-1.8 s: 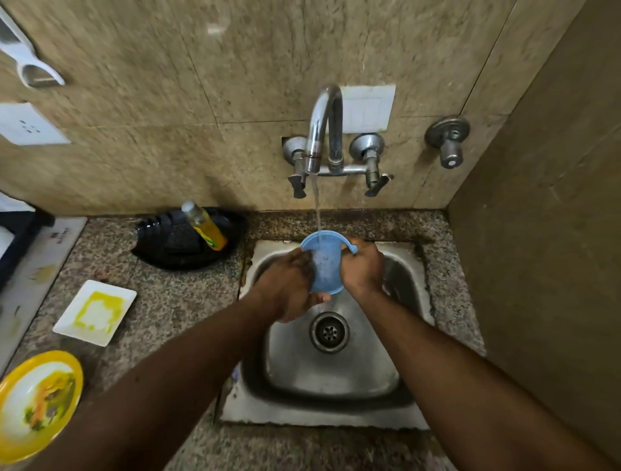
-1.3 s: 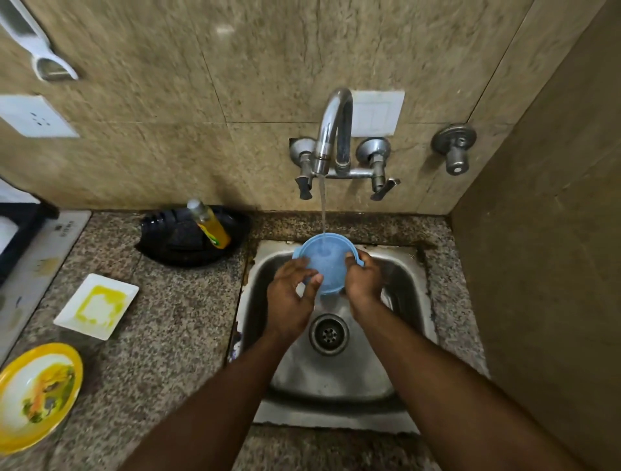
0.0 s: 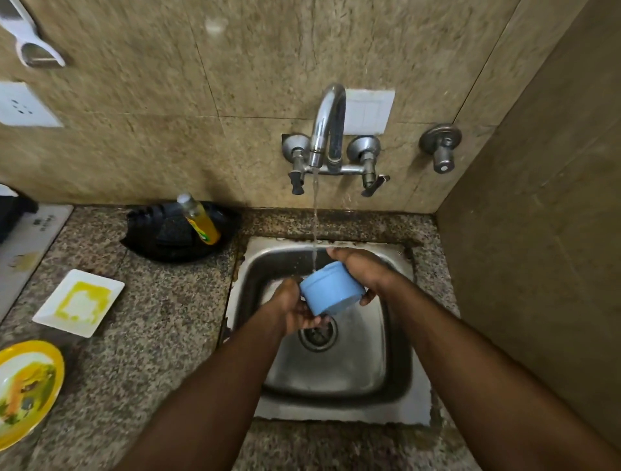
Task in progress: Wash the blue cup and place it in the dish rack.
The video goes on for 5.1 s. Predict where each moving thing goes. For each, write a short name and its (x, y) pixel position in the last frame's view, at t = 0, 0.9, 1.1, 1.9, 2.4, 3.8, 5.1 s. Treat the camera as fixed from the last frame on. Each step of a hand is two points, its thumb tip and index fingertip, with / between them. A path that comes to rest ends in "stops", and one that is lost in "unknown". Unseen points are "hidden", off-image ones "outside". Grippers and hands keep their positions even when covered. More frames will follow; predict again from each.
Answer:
blue plastic cup: (332, 288) (324, 245) (311, 258) (317, 245) (336, 233) (312, 244) (308, 261)
left hand: (306, 283)/(321, 294) (318, 241)/(318, 222) (309, 229)/(308, 237) (310, 216)/(319, 233) (314, 231)/(312, 219) (309, 227)/(309, 240) (298, 241)/(307, 239)
right hand: (329, 246)/(333, 269) (324, 239)/(314, 246) (321, 246)/(313, 257) (331, 235)/(322, 243) (358, 227)/(341, 236) (317, 217)/(318, 219) (316, 226)/(317, 233)

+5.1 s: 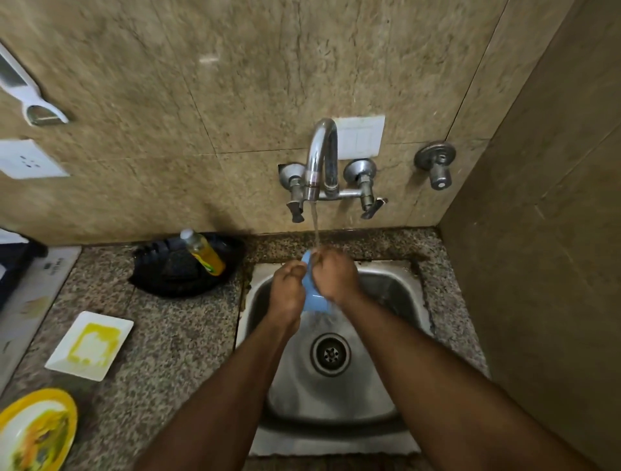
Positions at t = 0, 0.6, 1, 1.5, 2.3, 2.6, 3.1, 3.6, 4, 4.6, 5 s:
blue plastic cup: (313, 287) (308, 277) (299, 263) (327, 262) (318, 251) (317, 260) (317, 257) (340, 290) (333, 319) (317, 299) (314, 297)
left hand: (302, 268)/(311, 266) (289, 266)/(296, 263) (273, 274)/(286, 265) (307, 251)/(312, 247) (309, 269)/(300, 250) (305, 271)/(307, 263) (302, 263)/(301, 248) (309, 289)/(319, 292) (299, 298)/(305, 294) (290, 292)/(311, 302) (288, 289)/(297, 292)
right hand: (319, 252)/(320, 258) (298, 240)/(305, 249) (317, 245)/(314, 238) (353, 242)/(341, 258) (336, 252)/(326, 257) (340, 251)/(331, 258) (362, 214)/(374, 186) (351, 286)/(350, 279) (344, 310)/(345, 310) (327, 324)/(320, 268) (334, 318)/(318, 266)

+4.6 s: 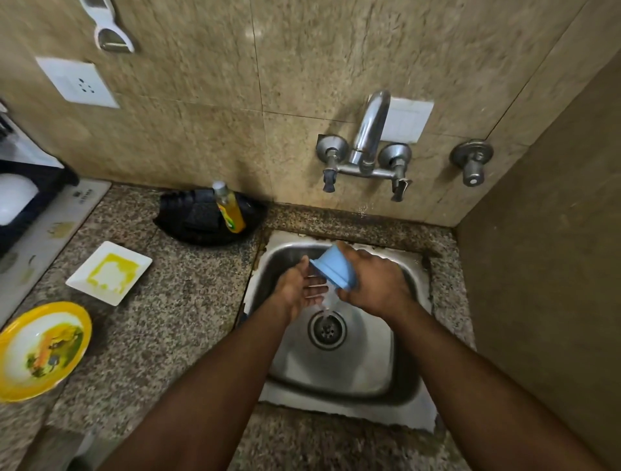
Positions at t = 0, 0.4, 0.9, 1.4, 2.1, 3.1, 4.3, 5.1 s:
blue plastic cup: (334, 266) (332, 262) (329, 261) (326, 262) (318, 273) (216, 259) outside outside
left hand: (307, 257)/(323, 272) (306, 254)/(314, 258) (302, 266)/(307, 266) (297, 274)/(299, 271) (278, 294)/(268, 285) (167, 294)/(161, 273) outside outside
right hand: (338, 290)/(342, 239) (347, 286)/(341, 235) (343, 290)/(336, 242) (348, 268)/(343, 269) (327, 268)/(336, 275) (223, 253)/(235, 261) outside outside

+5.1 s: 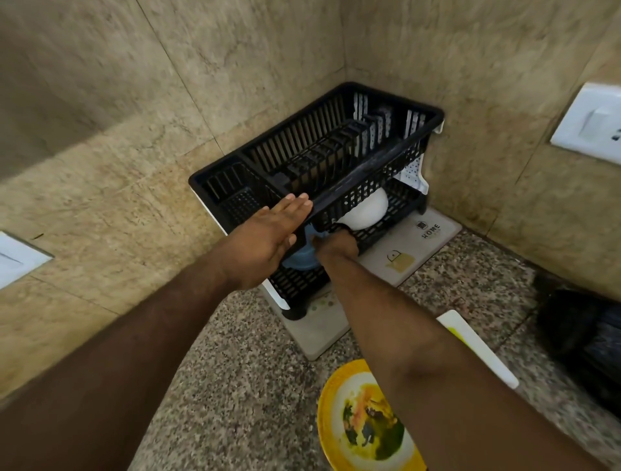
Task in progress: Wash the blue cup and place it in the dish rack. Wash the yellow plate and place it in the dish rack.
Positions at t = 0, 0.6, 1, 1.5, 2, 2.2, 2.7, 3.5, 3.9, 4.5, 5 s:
yellow-rimmed plate: (370, 420) (370, 420) (370, 420) (380, 433) outside outside hidden outside outside outside outside
left hand: (290, 235)/(306, 200) (293, 241)/(306, 201) (349, 355)/(349, 316) outside/(330, 421) outside outside outside outside outside outside outside
right hand: (313, 236)/(331, 238) (317, 255)/(325, 256) (384, 341)/(389, 345) (437, 452)/(439, 447) outside outside unknown

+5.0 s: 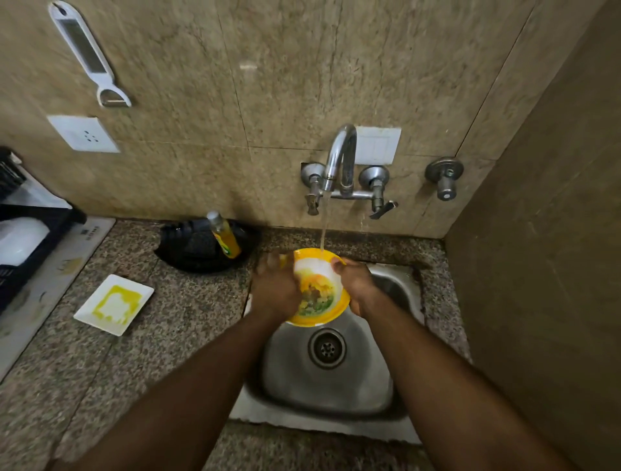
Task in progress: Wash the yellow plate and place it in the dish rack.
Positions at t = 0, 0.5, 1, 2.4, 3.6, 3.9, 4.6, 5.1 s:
yellow-rimmed plate: (312, 287) (316, 288) (328, 278) (346, 281) (311, 259) (303, 266) (312, 287) (337, 287)
left hand: (299, 277)/(288, 253) (350, 281)/(342, 252) (351, 286)/(340, 259) (303, 258)/(311, 277) (292, 266)/(295, 263) (301, 291)/(289, 273) (300, 307)/(302, 298) (301, 275)/(316, 291)
right hand: (333, 261)/(330, 262) (359, 270)/(347, 275) (364, 260)/(357, 267) (383, 269)/(378, 267) (312, 291)/(337, 265) (332, 288)/(332, 283) (339, 265)/(348, 273) (316, 304)/(330, 284)

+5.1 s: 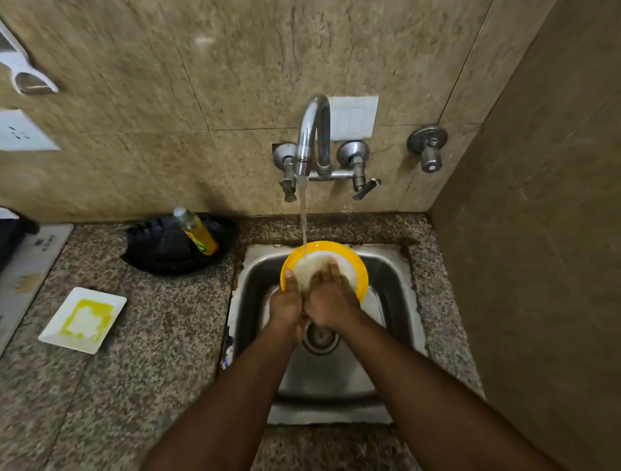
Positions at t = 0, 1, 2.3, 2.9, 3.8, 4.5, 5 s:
yellow-rimmed plate: (324, 276) (301, 272) (323, 260) (313, 246) (321, 271) (314, 268) (309, 253)
left hand: (285, 269)/(303, 282) (266, 256)/(285, 266) (312, 267)/(304, 272) (291, 254)/(296, 230) (332, 285)/(318, 261) (329, 282)/(319, 263) (310, 296)/(299, 279)
right hand: (304, 296)/(317, 273) (308, 297)/(309, 293) (346, 251)/(337, 232) (305, 265)/(322, 255) (346, 263)/(345, 258) (336, 260)/(337, 262) (331, 252)/(327, 253)

